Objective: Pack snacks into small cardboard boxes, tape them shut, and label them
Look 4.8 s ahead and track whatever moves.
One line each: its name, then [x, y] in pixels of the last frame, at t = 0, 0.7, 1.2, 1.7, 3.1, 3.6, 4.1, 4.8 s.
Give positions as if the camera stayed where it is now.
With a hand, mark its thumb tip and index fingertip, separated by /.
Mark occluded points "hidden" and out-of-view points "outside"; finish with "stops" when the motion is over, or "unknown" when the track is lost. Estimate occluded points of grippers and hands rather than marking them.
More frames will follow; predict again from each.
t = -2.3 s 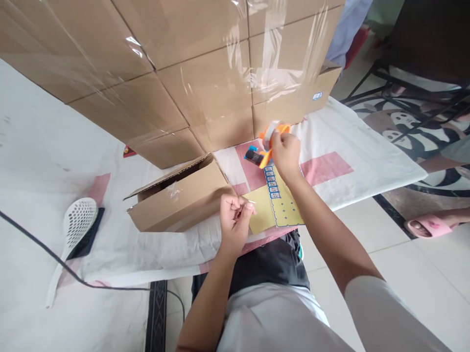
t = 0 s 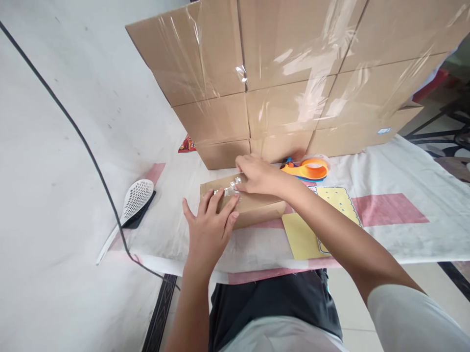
small cardboard box: [242, 200] [244, 198] [243, 201] [241, 198] [232, 201] stops
yellow sheet of blue-edged labels: [336, 213] [336, 213] [336, 213] [336, 213] [356, 249] [367, 258] [371, 256] [357, 235]
small blue-edged label: hidden hidden hidden hidden [337, 208] [340, 214] [343, 214] [320, 216]
left hand: [233, 211]/[237, 196] [241, 219]/[250, 202] [254, 222]/[249, 202] [250, 218]/[249, 209] [331, 218]/[323, 222] [343, 226]/[340, 211] [338, 221]/[346, 217] [313, 217]/[323, 216]
right hand: [238, 185]/[241, 177] [236, 186]/[239, 179] [233, 188]/[239, 181] [332, 177]/[329, 176] [354, 211]/[356, 225] [350, 217]/[351, 232] [352, 219]/[351, 233] [354, 198]/[364, 209]

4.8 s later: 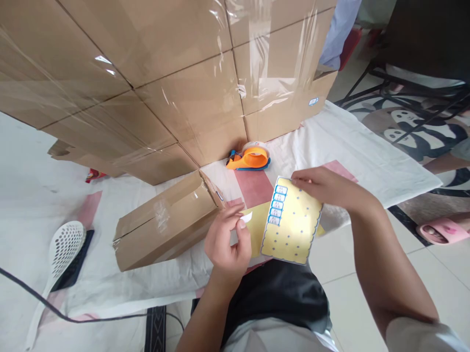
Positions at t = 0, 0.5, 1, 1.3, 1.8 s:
yellow sheet of blue-edged labels: [292, 221] [294, 203] stops
small blue-edged label: [246, 218] [252, 223] [249, 233] [251, 231] [234, 198]
left hand: [239, 221]/[248, 217] [246, 231]/[250, 228] [243, 230]/[245, 228] [246, 232]/[248, 231] [205, 238]/[203, 228]
right hand: [288, 180]/[298, 189] [251, 230]/[258, 247] [256, 234]/[263, 245] [257, 230]/[259, 240] [243, 198]/[240, 206]

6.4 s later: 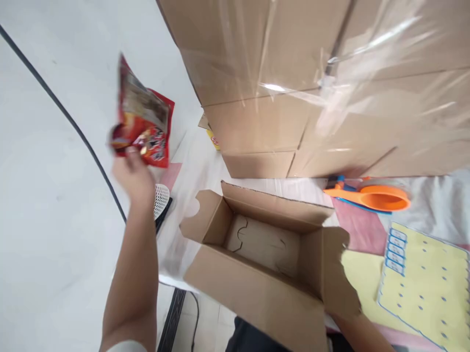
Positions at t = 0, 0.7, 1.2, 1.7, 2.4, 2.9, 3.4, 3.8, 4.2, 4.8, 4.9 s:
orange and blue tape dispenser: [369, 196] [369, 196] [369, 196] [369, 196] [369, 196] [369, 196] [354, 190] [346, 187] [421, 259] outside outside
small cardboard box: hidden hidden [263, 263] [271, 258] [280, 257] [277, 259] [276, 252] [275, 251] [293, 286] stops
red snack packet: [143, 119] [274, 236] [268, 249] [268, 249] hidden hidden hidden hidden hidden hidden hidden
left hand: [130, 150]/[141, 150] [251, 241]/[241, 222] [182, 279]/[203, 230] unknown

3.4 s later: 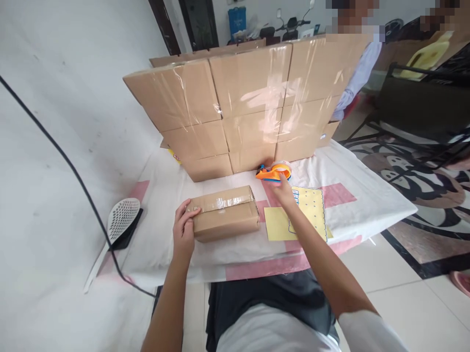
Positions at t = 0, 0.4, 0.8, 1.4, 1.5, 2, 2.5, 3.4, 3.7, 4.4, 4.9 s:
orange and blue tape dispenser: [272, 172] [270, 172] [288, 192] [297, 216] [298, 214] [296, 212] [294, 211] [332, 211] [288, 171] [281, 172] [281, 172]
strip of clear tape: hidden hidden hidden hidden hidden hidden [282, 234] [294, 235] [280, 235] [259, 238] [218, 209]
left hand: [189, 219]/[200, 213] [189, 218]/[199, 211] [224, 225]/[228, 219] [295, 228]/[294, 235] [297, 228]/[297, 237] [294, 232]/[280, 232] [289, 237]/[272, 241] [302, 236]/[289, 243] [281, 232]/[268, 239] [259, 238]/[246, 244] [214, 220]/[206, 202]

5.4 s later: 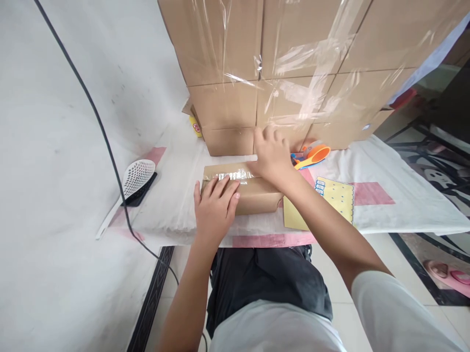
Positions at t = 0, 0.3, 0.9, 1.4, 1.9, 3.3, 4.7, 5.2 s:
yellow sheet of blue-edged labels: [334, 201] [334, 201] [328, 207] [329, 209] [332, 221] [335, 200] [322, 188] [339, 182]
small blue-edged label: hidden hidden hidden hidden hidden [315, 183] hidden outside
left hand: [236, 195]/[240, 182] [236, 195]/[240, 182] [304, 216]/[308, 210] [320, 187]/[311, 172] [325, 185]/[317, 183] [317, 179]/[309, 184] [296, 167]/[304, 175] [336, 179]/[327, 187]
right hand: [246, 161]/[251, 142] [248, 166]/[250, 151] [331, 206]/[351, 191] [329, 202]/[331, 198] [325, 198]/[324, 191] [320, 187]/[318, 189] [366, 191]/[366, 193] outside

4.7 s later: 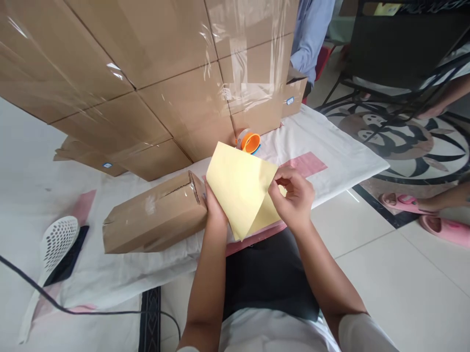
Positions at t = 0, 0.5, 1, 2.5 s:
yellow sheet of blue-edged labels: [239, 188] [255, 174] [286, 166] [286, 168]
small blue-edged label: hidden [380, 160] [275, 176] [206, 192]
left hand: [208, 175]/[230, 175] [248, 173]/[245, 184] [286, 186]/[286, 186] [179, 217]/[166, 201]
right hand: [273, 179]/[271, 181] [368, 156]/[375, 164] [282, 176]/[285, 178] [206, 187]/[207, 181]

